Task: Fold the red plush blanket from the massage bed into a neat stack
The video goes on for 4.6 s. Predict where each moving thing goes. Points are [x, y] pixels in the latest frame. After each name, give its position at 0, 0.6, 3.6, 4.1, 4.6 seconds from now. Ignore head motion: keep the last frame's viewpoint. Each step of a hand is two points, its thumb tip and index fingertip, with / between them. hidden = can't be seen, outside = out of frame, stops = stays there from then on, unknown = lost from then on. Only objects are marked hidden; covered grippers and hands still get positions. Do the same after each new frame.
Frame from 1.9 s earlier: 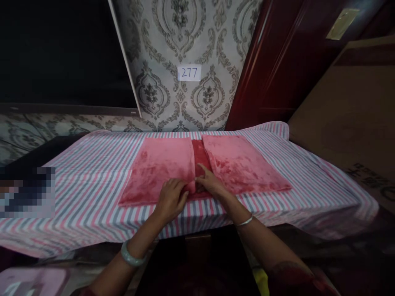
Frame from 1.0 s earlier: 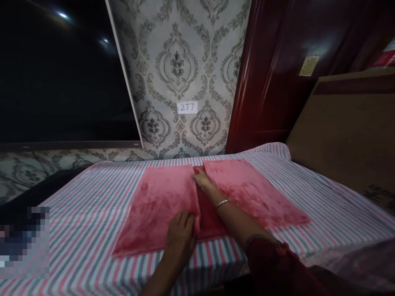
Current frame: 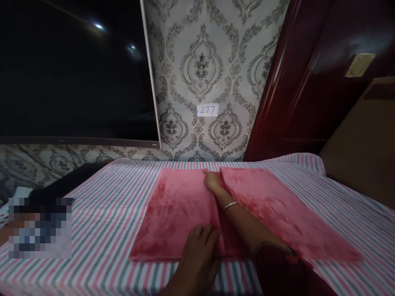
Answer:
red plush blanket: [222, 209] [225, 210] [265, 200] [208, 211] [206, 215]
left hand: [212, 253]/[218, 232] [178, 219]/[176, 199] [246, 195]/[234, 178] [175, 196]/[173, 192] [185, 227]/[182, 220]
right hand: [205, 178]/[203, 170] [189, 187]/[195, 177] [316, 218]/[310, 200] [267, 212]/[262, 201] [243, 178]/[244, 175]

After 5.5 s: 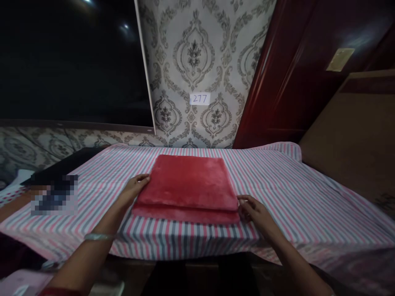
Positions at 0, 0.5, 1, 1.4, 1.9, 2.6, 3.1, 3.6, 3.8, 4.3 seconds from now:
left hand: [155, 178]/[151, 178] [154, 189]/[149, 188] [153, 198]/[159, 188] [146, 207]/[155, 196] [155, 206]/[164, 193] [187, 165]/[184, 159] [187, 167]/[183, 160] [178, 163]/[173, 159] stops
right hand: [238, 201]/[236, 200] [225, 192]/[231, 183] [225, 190]/[232, 178] [228, 203]/[233, 190] [229, 181]/[233, 176] [220, 164]/[222, 162] [218, 162]/[221, 158] [205, 165]/[208, 162] stops

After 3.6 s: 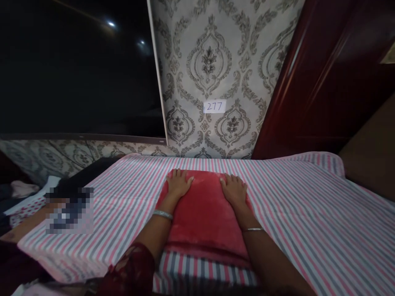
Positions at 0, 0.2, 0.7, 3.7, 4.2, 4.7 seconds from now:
right hand: [222, 180]/[225, 175] [222, 179]/[225, 174] [223, 178]/[226, 174] [217, 217]/[217, 199] [220, 219]/[220, 202] [223, 220]/[221, 203]

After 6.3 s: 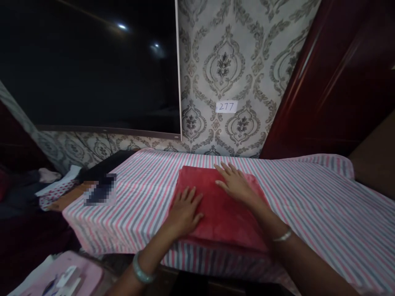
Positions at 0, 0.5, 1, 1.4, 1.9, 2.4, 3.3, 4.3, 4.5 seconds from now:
left hand: [199, 212]/[201, 195] [180, 178]/[185, 177] [188, 172]/[185, 174] [189, 171]/[186, 170] [188, 170]/[186, 168] [189, 170]/[187, 167] [183, 171]/[181, 173] [182, 203]/[180, 201] [177, 201]/[177, 199]
right hand: [217, 183]/[216, 168] [213, 186]/[214, 174] [213, 185]/[214, 175] [212, 185]/[214, 174] [213, 185]/[214, 175] [213, 185]/[214, 175] [213, 185]/[214, 174] [215, 192]/[215, 180] [224, 206]/[222, 193]

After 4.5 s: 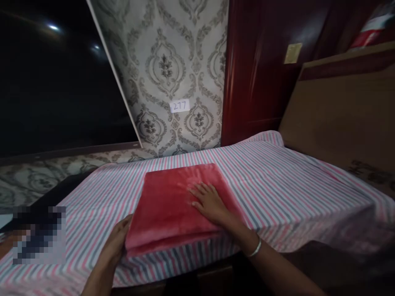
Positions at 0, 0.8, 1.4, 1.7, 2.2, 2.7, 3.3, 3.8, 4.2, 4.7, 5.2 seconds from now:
red plush blanket: [182, 206] [182, 206] [186, 204] [187, 203] [192, 207] [193, 207] [190, 206] [187, 206] [185, 205] [185, 179] [189, 184]
left hand: [139, 216]/[144, 214] [184, 211]/[184, 196] [181, 218]/[184, 200] [181, 219]/[184, 200] [176, 178]/[170, 169] [174, 182]/[167, 173] [175, 181]/[167, 173] [159, 188]/[152, 181] [155, 198]/[153, 192] [147, 170]/[139, 159] [160, 176]/[152, 169]

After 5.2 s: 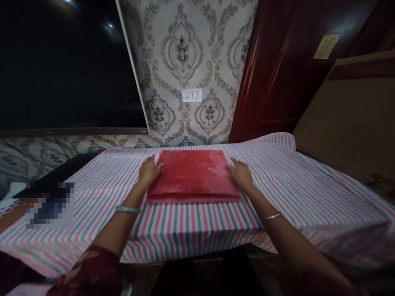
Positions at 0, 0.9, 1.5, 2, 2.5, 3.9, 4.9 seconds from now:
red plush blanket: [193, 175] [193, 175] [193, 175] [191, 175] [192, 174] [192, 189] [192, 189]
left hand: [165, 164]/[158, 156] [193, 181]/[187, 168] [173, 185]/[169, 173] [156, 182]/[151, 176] [160, 179]/[154, 174] [211, 209]/[212, 190] [186, 176]/[181, 165]
right hand: [223, 166]/[224, 160] [196, 180]/[196, 169] [214, 185]/[214, 175] [229, 180]/[232, 173] [227, 180]/[231, 171] [205, 176]/[204, 166] [196, 169]/[201, 160]

